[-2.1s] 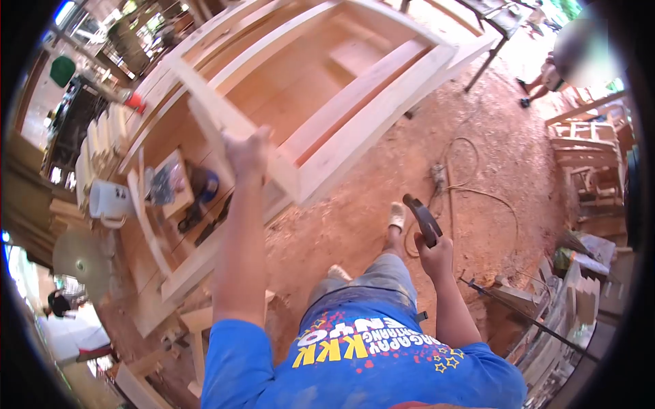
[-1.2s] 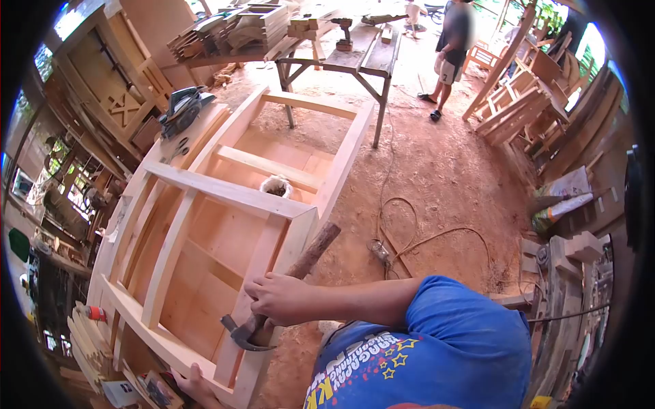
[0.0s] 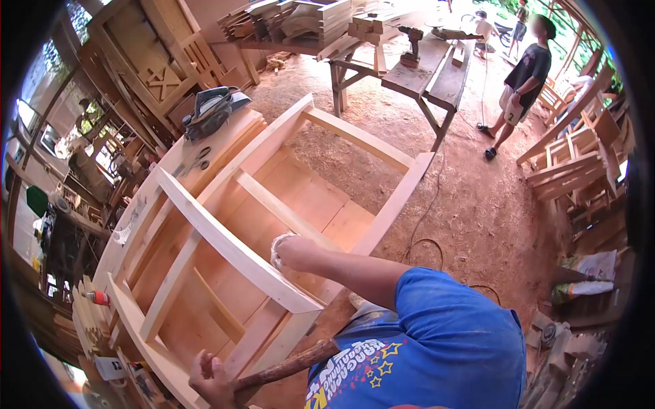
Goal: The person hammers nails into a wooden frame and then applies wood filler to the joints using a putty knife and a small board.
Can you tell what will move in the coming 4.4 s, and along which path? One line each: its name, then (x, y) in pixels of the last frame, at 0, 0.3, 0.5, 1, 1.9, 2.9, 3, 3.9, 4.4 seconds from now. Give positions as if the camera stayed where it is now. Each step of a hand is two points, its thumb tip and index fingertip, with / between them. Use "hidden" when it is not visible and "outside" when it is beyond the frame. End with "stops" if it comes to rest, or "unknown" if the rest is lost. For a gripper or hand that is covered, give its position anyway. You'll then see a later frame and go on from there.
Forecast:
claw hammer with wooden handle: (274, 372) (274, 372) (274, 372) (304, 373) (230, 398) (239, 373) (241, 364) (265, 351) (242, 376)
left hand: (216, 361)/(202, 352) (213, 361)/(204, 352) (211, 363)/(204, 355) (274, 355)/(267, 341) (189, 398)/(194, 392) outside outside (205, 380)/(202, 375) (216, 388)/(215, 382)
right hand: (286, 260)/(287, 261) (289, 257)/(289, 257) (282, 250)/(284, 247) (268, 356)/(275, 347) (253, 398)/(236, 382) (246, 391)/(227, 378) (245, 389)/(230, 377) (256, 383)/(239, 368) (153, 350)/(127, 295)

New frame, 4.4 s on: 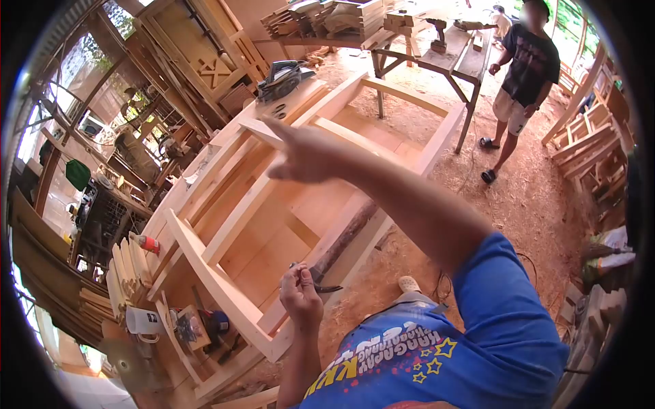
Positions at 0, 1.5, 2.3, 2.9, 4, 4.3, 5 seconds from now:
claw hammer with wooden handle: (336, 251) (348, 230) (334, 249) (228, 294) (198, 370) (222, 364) (221, 364)
small metal nail: hidden hidden hidden hidden (261, 371) (262, 370) (260, 395)
left hand: (303, 271)/(302, 267) (292, 269)/(293, 272) (289, 295)/(290, 292) (262, 375)/(262, 371) (266, 359)/(266, 353) (267, 357)/(268, 351) (282, 344)/(280, 339)
right hand: (273, 174)/(270, 117) (354, 271)/(331, 252) (333, 265)/(324, 255) (238, 303)/(240, 293) (211, 365)/(198, 369) (216, 358)/(219, 369) (219, 360)/(225, 368)

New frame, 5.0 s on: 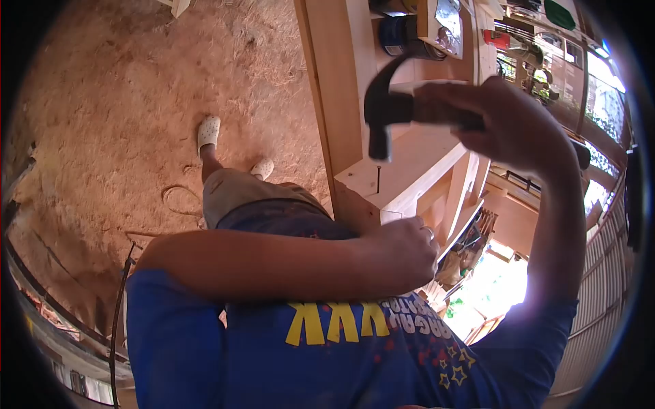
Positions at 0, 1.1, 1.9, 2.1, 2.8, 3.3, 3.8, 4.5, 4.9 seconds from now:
claw hammer with wooden handle: (450, 112) (426, 115) (457, 72) (484, 36) (442, 151) (436, 105) (455, 124) (489, 268) (437, 333)
left hand: (408, 270)/(411, 265) (392, 261)/(391, 256) (393, 260)/(392, 256) (390, 260)/(390, 255) (392, 262)/(394, 258) (392, 263)/(392, 259) (392, 263)/(392, 259) (378, 279)/(394, 259) (391, 286)/(402, 262)
right hand: (462, 128)/(428, 89) (471, 105)/(462, 80) (483, 110)/(474, 80) (500, 83)/(483, 44) (472, 156)/(465, 139) (482, 125)/(481, 103) (476, 152)/(475, 124) (458, 270)/(462, 266) (430, 326)/(430, 328)

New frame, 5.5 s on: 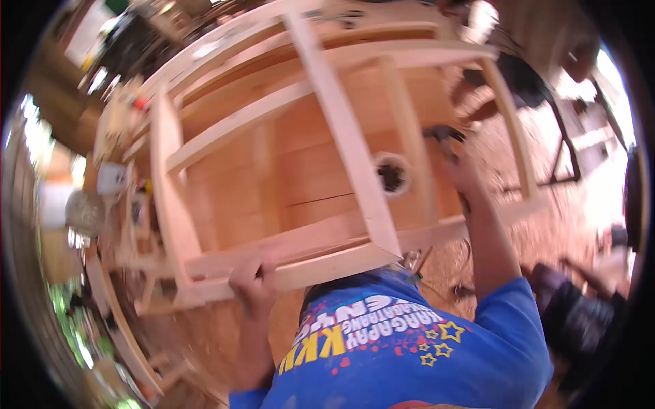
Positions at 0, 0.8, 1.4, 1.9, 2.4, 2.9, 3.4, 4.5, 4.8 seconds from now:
claw hammer with wooden handle: (455, 169) (348, 285) stops
flat dark putty knife: (137, 211) (137, 211) (137, 211) (120, 214) (122, 222) (109, 230) (148, 250) (176, 318) (197, 344)
small wooden board with pink filler: (142, 216) (142, 216) (142, 216) (142, 216) (142, 216) (142, 216) (142, 216) (155, 303) (172, 322)
left hand: (272, 256)/(266, 262) (180, 270)/(189, 267) (126, 212)/(129, 212) (114, 220)/(115, 220) (118, 223)/(118, 225) (110, 239)/(108, 240) (120, 234)/(126, 229) (144, 307)/(155, 289) (161, 326)/(171, 309)
right hand: (445, 165)/(453, 162) (453, 140)/(461, 126) (345, 292)/(374, 275) (135, 281)/(130, 268) (151, 277)/(149, 266) (127, 278)/(113, 267) (140, 269)/(138, 268) (184, 336)/(160, 327) (205, 361)/(179, 355)

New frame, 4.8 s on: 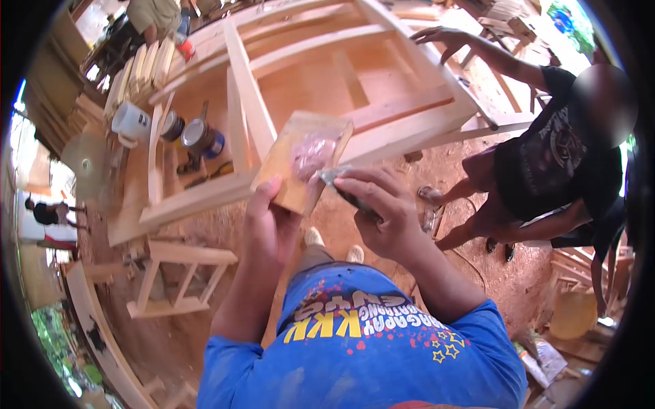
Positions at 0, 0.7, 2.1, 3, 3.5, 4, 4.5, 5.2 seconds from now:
flat dark putty knife: (346, 189) (307, 195) (293, 181) (288, 168) (293, 177) (302, 195) (312, 225) (278, 213)
small wooden board with pink filler: (303, 161) (228, 87) (274, 80) (272, 79) (275, 81) (274, 86) (271, 90) (288, 86)
left hand: (273, 178)/(288, 159) (203, 100)/(215, 94) (243, 88)/(255, 81) (243, 87)/(254, 81) (242, 89)/(255, 83) (245, 87)/(256, 78) (255, 88)/(263, 80) (262, 89)/(275, 82)
right hand: (366, 208)/(341, 183) (297, 204)/(290, 187) (284, 176)/(267, 179) (275, 201)/(264, 183) (279, 174)/(269, 175) (296, 194)/(289, 186) (303, 232)/(299, 213) (274, 223)/(276, 203)

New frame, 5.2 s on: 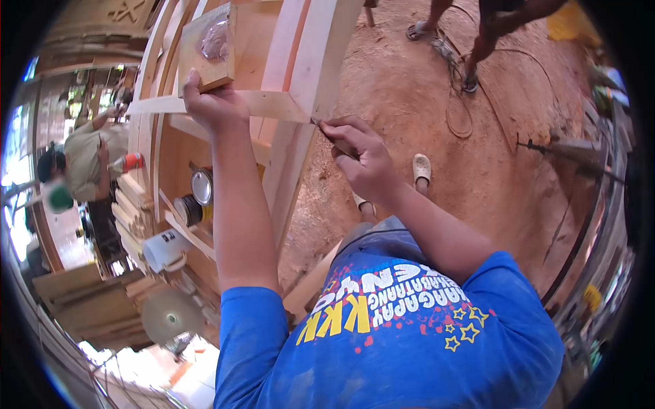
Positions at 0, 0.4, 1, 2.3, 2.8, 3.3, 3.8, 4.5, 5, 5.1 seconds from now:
flat dark putty knife: (336, 139) (354, 128) (334, 167) (329, 153) (315, 172) (344, 145) (379, 158) (339, 142) (328, 163) (349, 163)
small wooden board with pink filler: (208, 49) (218, 43) (219, 39) (221, 39) (223, 41) (223, 40) (220, 40) (228, 40) (222, 38) (222, 39)
left hand: (188, 72)/(194, 60) (189, 65)/(198, 50) (191, 62)/(197, 44) (192, 62)/(202, 48) (193, 62)/(202, 51) (193, 62)/(202, 51) (192, 64)/(199, 53) (198, 59)/(207, 47) (191, 62)/(198, 47) (192, 62)/(200, 47)
right hand: (344, 152)/(322, 131) (359, 144)/(342, 120) (344, 168)/(337, 148) (327, 169)/(326, 138) (323, 180)/(314, 152) (354, 136)/(347, 129) (382, 170)/(375, 138) (330, 154)/(317, 134) (337, 173)/(317, 159) (355, 167)/(342, 148)

